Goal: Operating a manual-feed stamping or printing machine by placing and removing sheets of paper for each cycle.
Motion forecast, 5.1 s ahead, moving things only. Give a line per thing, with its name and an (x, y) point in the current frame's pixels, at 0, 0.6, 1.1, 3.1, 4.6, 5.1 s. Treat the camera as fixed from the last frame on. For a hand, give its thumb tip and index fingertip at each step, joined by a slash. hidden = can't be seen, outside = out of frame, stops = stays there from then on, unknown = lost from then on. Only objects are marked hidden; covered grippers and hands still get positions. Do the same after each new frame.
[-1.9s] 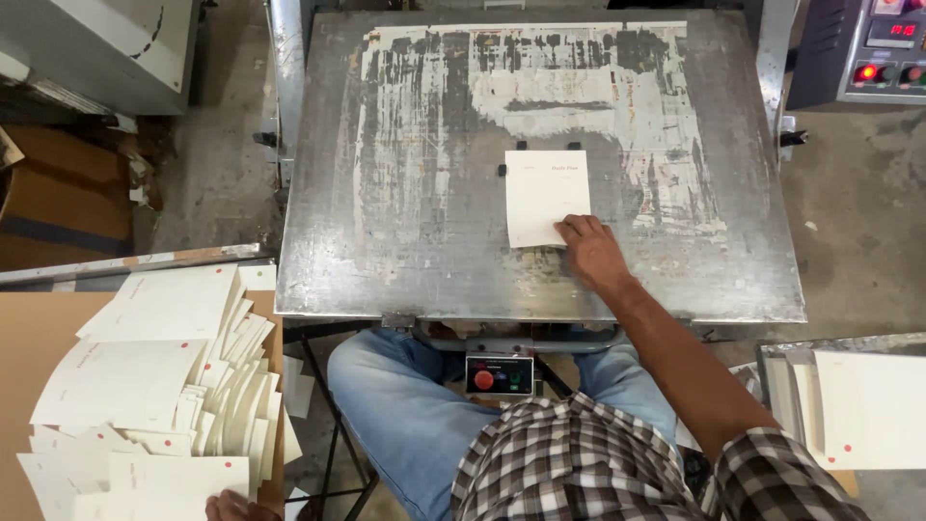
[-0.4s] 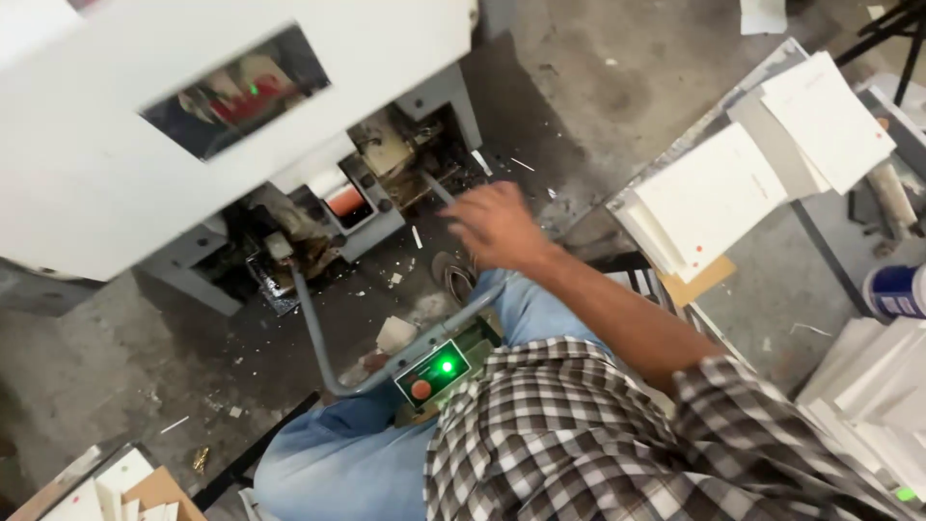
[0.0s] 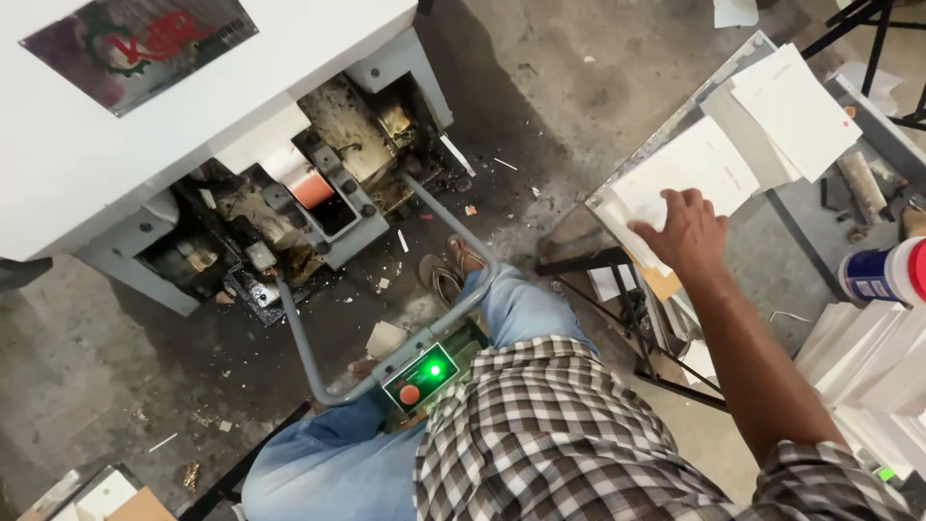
cream paper sheet: hidden hidden (317, 202) outside hidden hidden
cream paper sheet: (684, 188) (687, 190) (709, 182) (333, 222) hidden hidden
cream paper sheet: hidden hidden hidden (669, 193) (694, 199) (690, 201)
right hand: (631, 222)/(659, 193) (660, 240)/(667, 210) (682, 226)/(679, 203) (384, 268)/(363, 230) (656, 247)/(671, 218) (663, 247)/(669, 221)

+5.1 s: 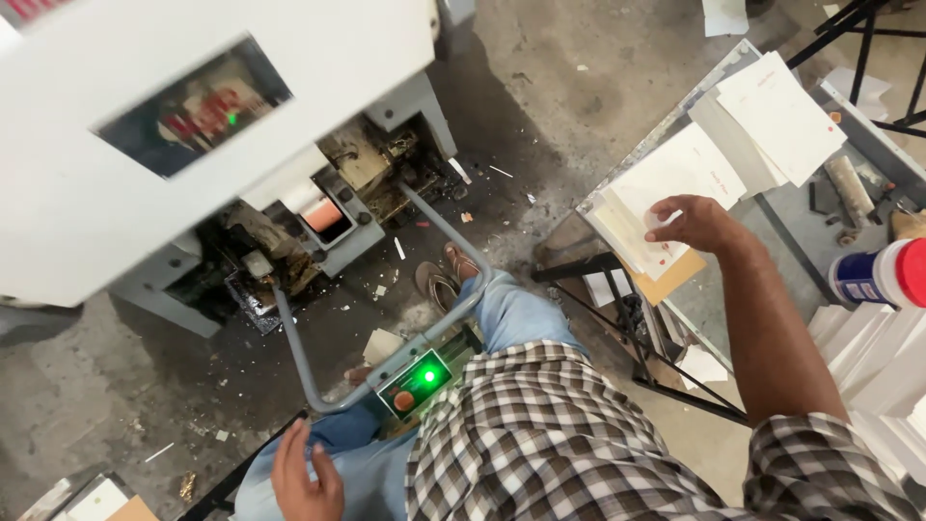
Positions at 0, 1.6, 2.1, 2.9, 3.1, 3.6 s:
cream paper sheet: (677, 191) (319, 226) (320, 221) (324, 217) (278, 167) hidden
right hand: (652, 238)/(659, 213) (395, 248)/(364, 236) (392, 239)/(365, 230) (333, 234)/(337, 203) (324, 194)/(321, 162) (628, 233)/(653, 212)

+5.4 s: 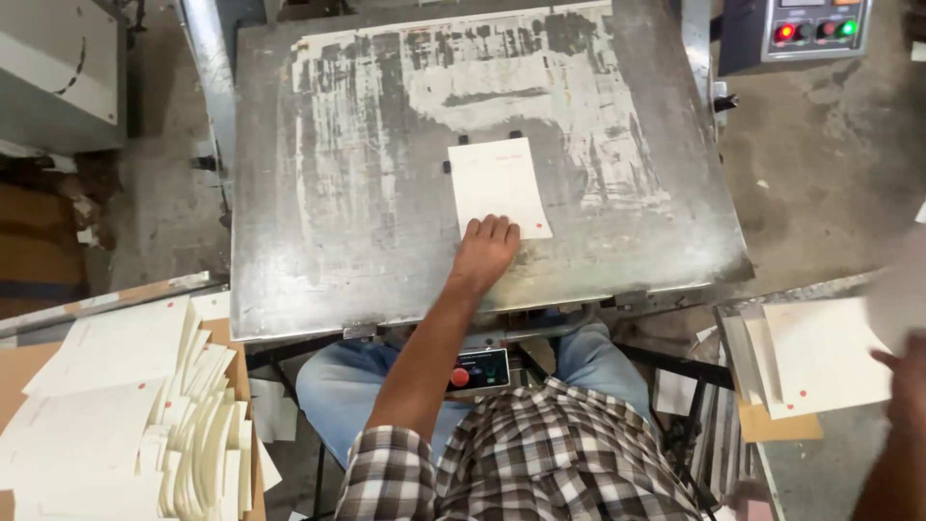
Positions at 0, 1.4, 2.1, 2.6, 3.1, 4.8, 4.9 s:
cream paper sheet: (498, 190) (116, 504) outside stops
cream paper sheet: (897, 297) (501, 192) (501, 195) hidden hidden (487, 198) (485, 203)
cream paper sheet: (828, 356) (828, 356) (828, 356) (828, 356) (855, 360) (898, 298) (857, 256)
left hand: (503, 243)/(509, 227) (230, 520)/(194, 519) (286, 485)/(263, 466) (318, 403)/(304, 390) (331, 377)/(321, 360) (498, 246)/(506, 229) (492, 241)/(502, 224)
right hand: (913, 338)/(898, 332) (535, 239)/(520, 216) (503, 246)/(513, 199) (515, 140)/(525, 106) (749, 354)/(785, 349) (893, 348)/(888, 351) (856, 306)/(857, 290)

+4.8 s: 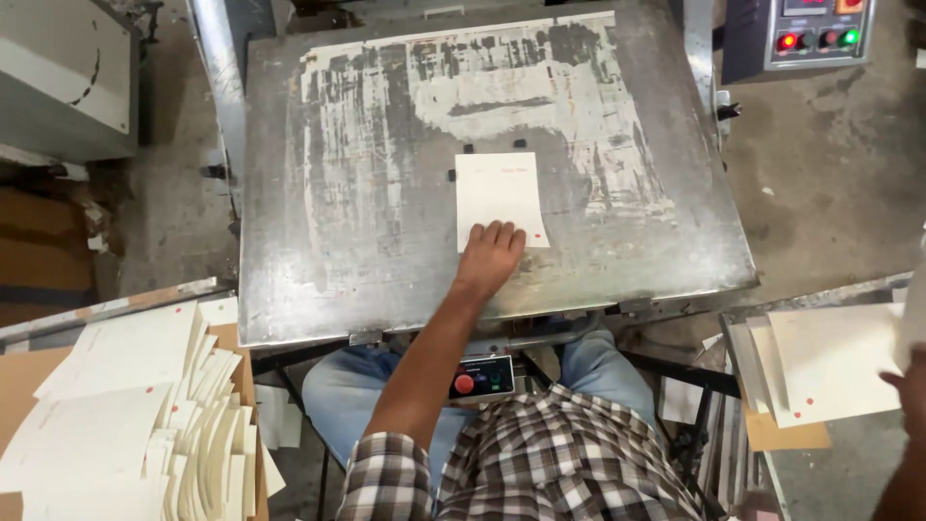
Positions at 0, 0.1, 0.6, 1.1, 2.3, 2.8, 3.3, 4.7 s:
cream paper sheet: (499, 201) (498, 205) (91, 344) (114, 490) hidden hidden hidden (94, 515)
cream paper sheet: (913, 304) (870, 261) (532, 223) (504, 200) (529, 61) hidden hidden (500, 204)
cream paper sheet: (836, 362) (836, 362) (836, 362) (836, 362) (836, 362) (871, 374) (862, 379) (905, 281)
left hand: (510, 249)/(517, 232) (504, 243)/(514, 227) (138, 404)/(146, 401) (172, 506)/(166, 499) (339, 401)/(324, 382) (368, 385)/(365, 365) (367, 394)/(364, 373) (507, 252)/(511, 237)
right hand: (910, 355)/(905, 359) (870, 311)/(870, 296) (563, 277)/(544, 249) (537, 250)/(518, 227) (549, 171)/(560, 136) (767, 373)/(806, 367) (791, 398)/(808, 379) (918, 324)/(897, 322)

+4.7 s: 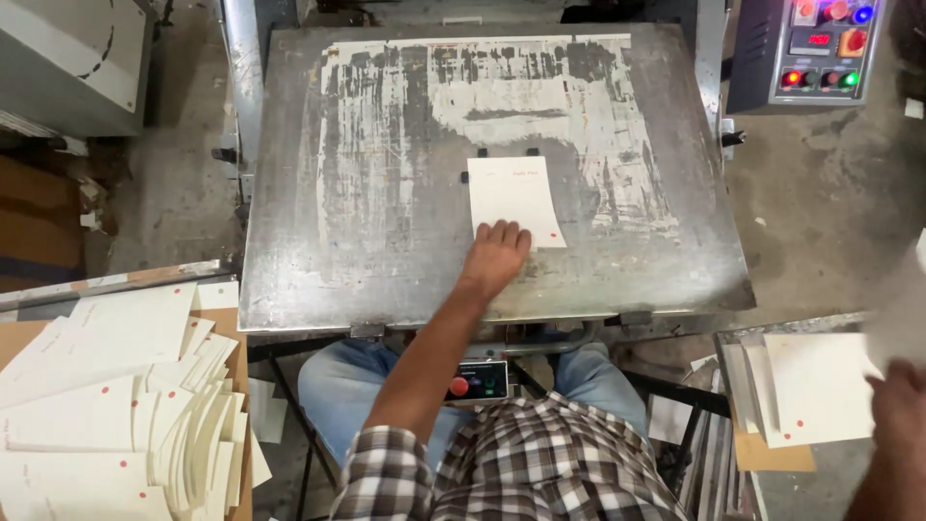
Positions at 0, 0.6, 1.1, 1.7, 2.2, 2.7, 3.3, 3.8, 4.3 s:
cream paper sheet: (512, 201) (61, 308) (109, 444) (98, 422) stops
cream paper sheet: (900, 311) (533, 215) (517, 198) (516, 209) (519, 62) hidden hidden (542, 89) (508, 203)
left hand: (513, 251)/(519, 235) (108, 404)/(119, 406) (176, 490)/(166, 482) (246, 477)/(210, 467) (298, 421)/(279, 399) (318, 364)/(307, 343) (349, 368)/(347, 345) (468, 298)/(478, 279) (516, 268)/(510, 231)
right hand: (907, 354)/(888, 350) (563, 268)/(546, 241) (549, 248)/(531, 224) (529, 266)/(528, 228) (523, 82)/(539, 44) (711, 349)/(729, 343) (774, 415)/(796, 396) (784, 419)/(802, 400) (852, 416)/(846, 408)

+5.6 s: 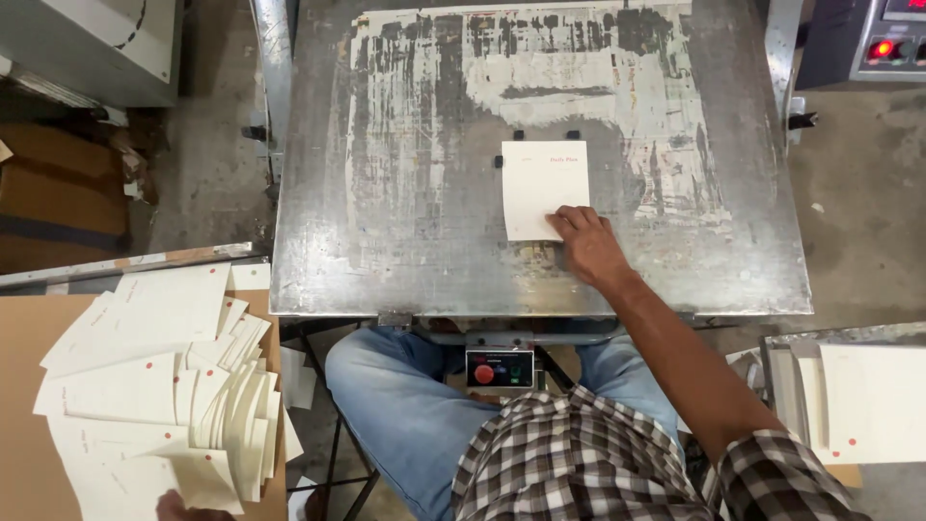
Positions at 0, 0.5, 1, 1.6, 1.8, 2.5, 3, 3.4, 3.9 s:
cream paper sheet: (546, 190) (554, 190) (554, 164) hidden hidden hidden (575, 182) (543, 212) (416, 213)
cream paper sheet: (878, 402) (878, 402) (878, 402) (878, 402) (878, 402) (874, 426) (902, 437) outside (615, 232)
right hand: (573, 241)/(553, 218) (561, 251)/(558, 210) (543, 186)/(561, 151) (680, 308)/(688, 302) (797, 391)/(813, 391) (816, 448)/(839, 429) (837, 455)/(857, 435) (916, 442)/(912, 425) (645, 289)/(632, 263)

